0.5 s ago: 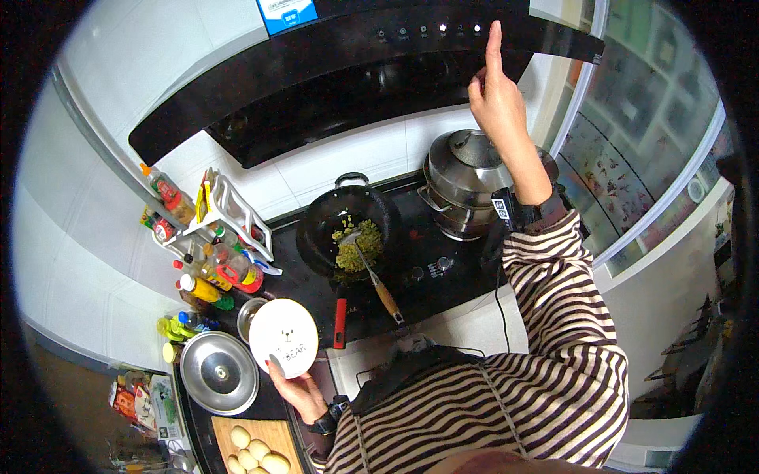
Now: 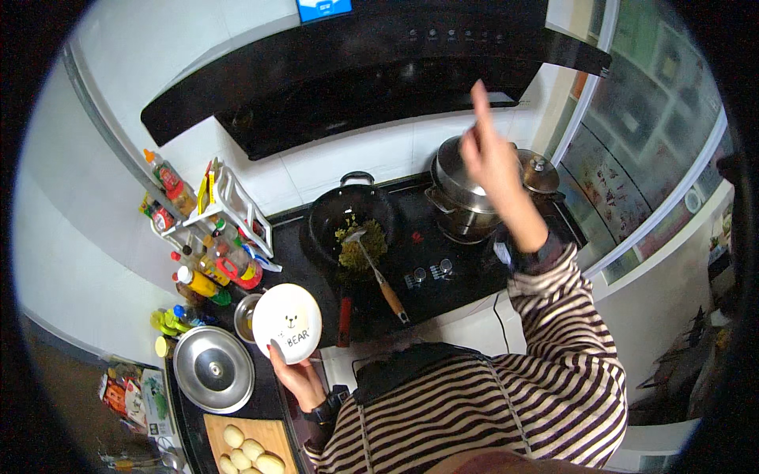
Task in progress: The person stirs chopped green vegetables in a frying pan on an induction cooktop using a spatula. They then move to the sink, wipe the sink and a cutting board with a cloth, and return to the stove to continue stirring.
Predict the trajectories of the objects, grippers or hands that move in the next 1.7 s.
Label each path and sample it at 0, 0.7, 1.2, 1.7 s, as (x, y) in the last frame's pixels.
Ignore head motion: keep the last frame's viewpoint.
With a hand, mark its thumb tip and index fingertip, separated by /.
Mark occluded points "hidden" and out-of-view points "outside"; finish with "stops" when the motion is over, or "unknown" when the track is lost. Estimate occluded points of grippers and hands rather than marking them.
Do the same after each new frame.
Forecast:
white bowl with bear print: (287, 322) (295, 322) (303, 322) (307, 318)
metal spatula with wooden handle: (377, 274) (382, 256) (412, 217) (417, 216)
left hand: (269, 346)/(272, 331) (279, 344)/(287, 333) (283, 342)/(293, 331) (286, 337)/(297, 327)
right hand: (464, 142)/(480, 95) (405, 289)/(398, 261) (428, 219)/(432, 228) (432, 211)/(441, 220)

